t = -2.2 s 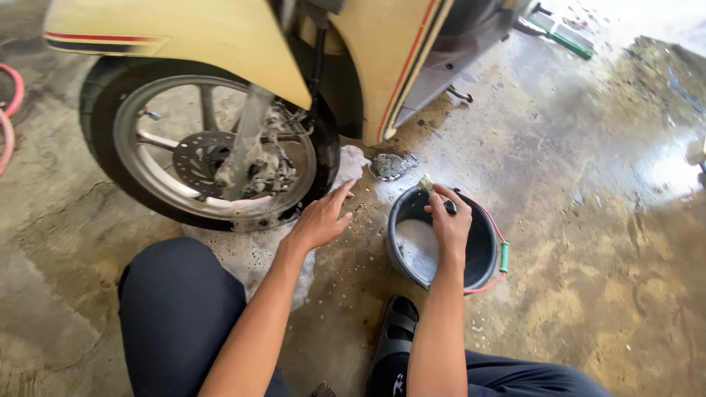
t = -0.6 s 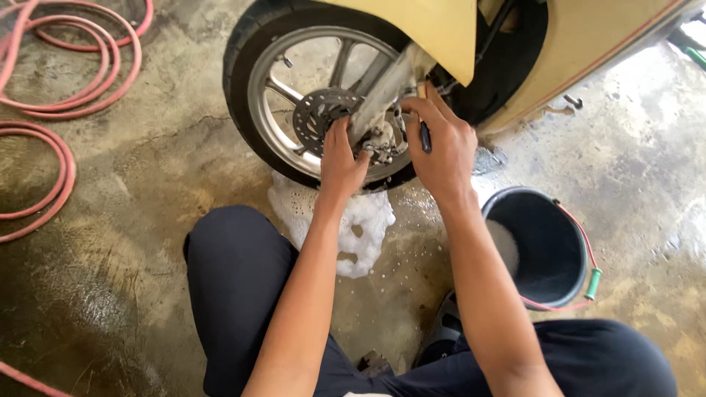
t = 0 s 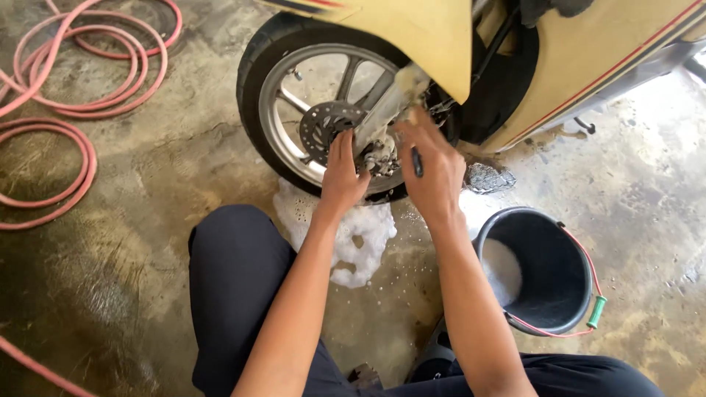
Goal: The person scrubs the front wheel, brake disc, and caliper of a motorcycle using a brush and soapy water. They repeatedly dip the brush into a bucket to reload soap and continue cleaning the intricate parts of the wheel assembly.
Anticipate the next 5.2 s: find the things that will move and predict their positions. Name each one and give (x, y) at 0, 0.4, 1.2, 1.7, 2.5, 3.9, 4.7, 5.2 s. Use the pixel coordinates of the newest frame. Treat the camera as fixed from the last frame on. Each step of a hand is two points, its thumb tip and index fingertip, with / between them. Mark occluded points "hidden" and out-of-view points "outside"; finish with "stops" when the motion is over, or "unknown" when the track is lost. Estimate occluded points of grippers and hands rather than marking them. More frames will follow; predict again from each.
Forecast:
wooden paintbrush with black handle tip: (413, 124) (427, 117) (433, 115) (436, 116) (443, 115) (438, 132) (426, 141) (415, 129)
right hand: (413, 140)/(399, 124) (424, 128)/(408, 112) (429, 131)/(414, 114) (432, 133)/(415, 117) (437, 131)/(421, 119) (434, 146)/(422, 141) (424, 150)/(412, 141) (415, 147)/(401, 141)

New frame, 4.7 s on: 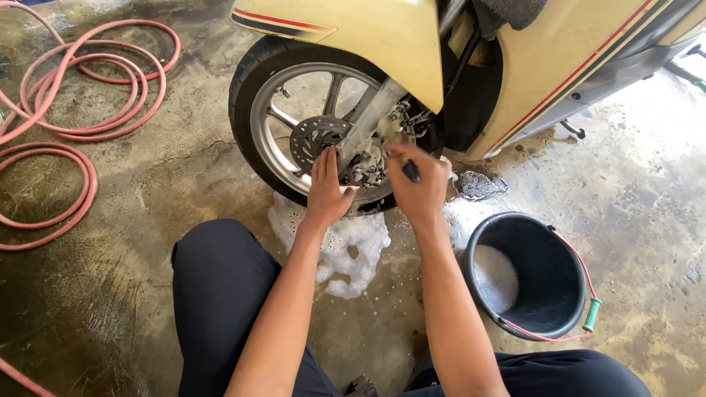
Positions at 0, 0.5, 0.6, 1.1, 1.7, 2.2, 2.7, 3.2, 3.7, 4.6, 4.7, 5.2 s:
wooden paintbrush with black handle tip: (398, 150) (386, 138) (393, 131) (401, 135) (405, 141) (399, 138) (402, 142) (398, 147) (407, 151) (404, 161) (423, 154) (414, 154)
right hand: (398, 159)/(384, 150) (388, 156)/(372, 150) (392, 147)/(372, 144) (400, 146)/(383, 136) (403, 145)/(390, 136) (394, 145)/(388, 133) (396, 142)/(389, 129) (391, 157)/(386, 143) (405, 154)/(394, 146) (396, 166)/(388, 154) (414, 159)/(407, 153) (407, 161)/(396, 148)

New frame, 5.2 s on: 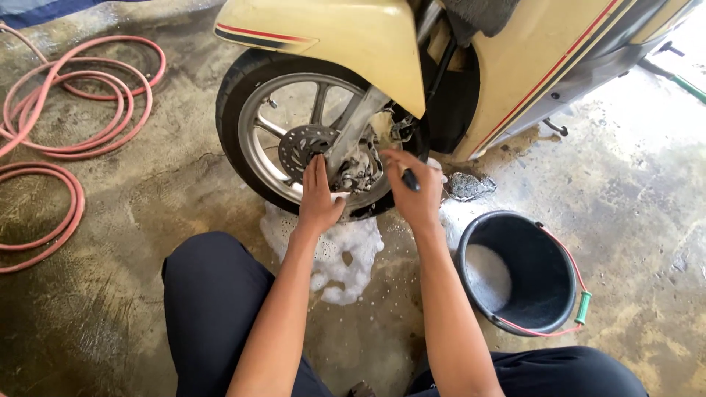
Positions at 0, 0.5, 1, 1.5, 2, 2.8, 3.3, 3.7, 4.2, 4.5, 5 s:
wooden paintbrush with black handle tip: (397, 158) (400, 150) (407, 146) (395, 158) (392, 161) (388, 166) (396, 165) (384, 171) (359, 179) (385, 146) (379, 131)
right hand: (391, 164)/(380, 153) (396, 159)/(383, 148) (401, 153)/(390, 143) (387, 156)/(376, 149) (389, 167)/(378, 158) (381, 170)/(370, 167) (395, 170)/(384, 165) (378, 172)/(368, 166) (353, 182)/(343, 173) (378, 156)/(369, 144) (372, 133)/(359, 121)

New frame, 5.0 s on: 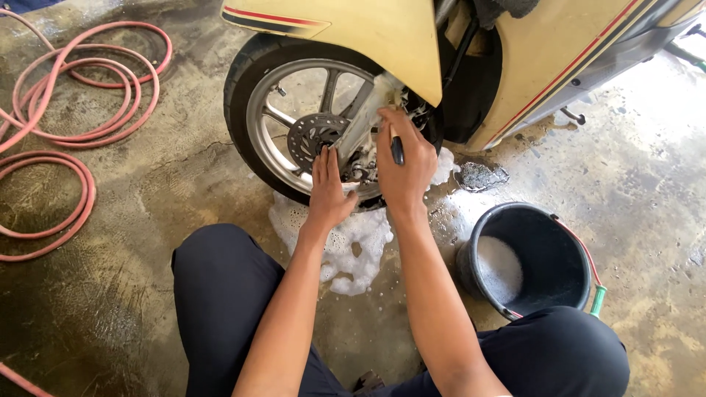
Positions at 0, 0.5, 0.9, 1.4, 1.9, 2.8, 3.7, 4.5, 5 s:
wooden paintbrush with black handle tip: (394, 121) (409, 129) (415, 137) (416, 134) (414, 135) (410, 146) (413, 137) (412, 140) (401, 138)
right hand: (387, 123)/(373, 111) (405, 133)/(392, 122) (410, 139)/(398, 135) (412, 143)/(397, 136) (413, 144)/(400, 134) (403, 154)/(392, 144) (411, 145)/(398, 135) (403, 148)/(393, 143) (398, 142)/(383, 139)

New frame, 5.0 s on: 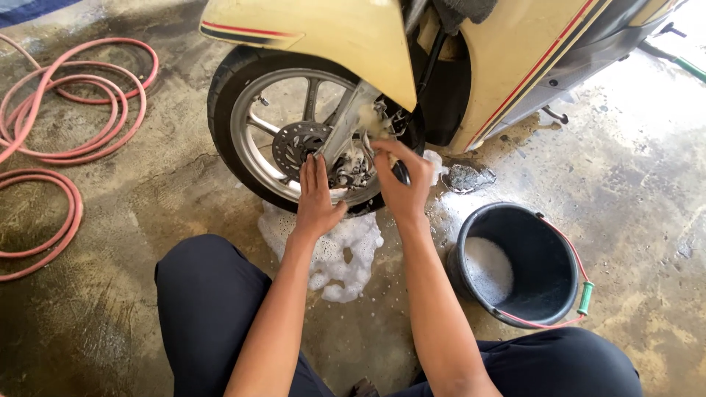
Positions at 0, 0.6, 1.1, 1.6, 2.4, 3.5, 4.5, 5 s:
wooden paintbrush with black handle tip: (386, 146) (384, 135) (380, 131) (372, 147) (386, 143) (384, 135) (376, 131) (376, 128)
right hand: (383, 150)/(369, 146) (379, 142)/(364, 138) (375, 135)/(362, 130) (372, 145)/(357, 139) (384, 147)/(371, 140) (380, 143)/(365, 135) (375, 139)/(362, 130) (372, 134)/(362, 127)

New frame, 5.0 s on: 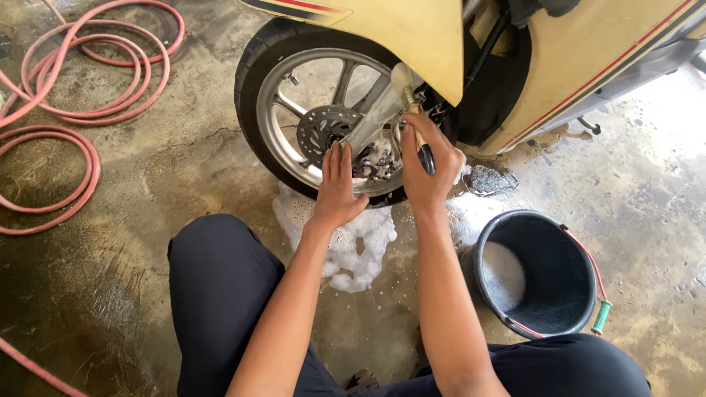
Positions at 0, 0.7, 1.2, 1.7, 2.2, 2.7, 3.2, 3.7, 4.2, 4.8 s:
wooden paintbrush with black handle tip: (416, 119) (451, 130) (446, 135) (425, 142) (430, 142) (423, 147) (436, 141) (434, 144) (438, 139) (430, 142)
right hand: (411, 125)/(402, 117) (448, 130)/(440, 117) (442, 138)/(429, 129) (420, 150)/(411, 141) (426, 147)/(413, 139) (419, 152)/(407, 147) (429, 146)/(417, 140) (430, 148)/(419, 141) (432, 146)/(423, 139) (428, 150)/(416, 144)

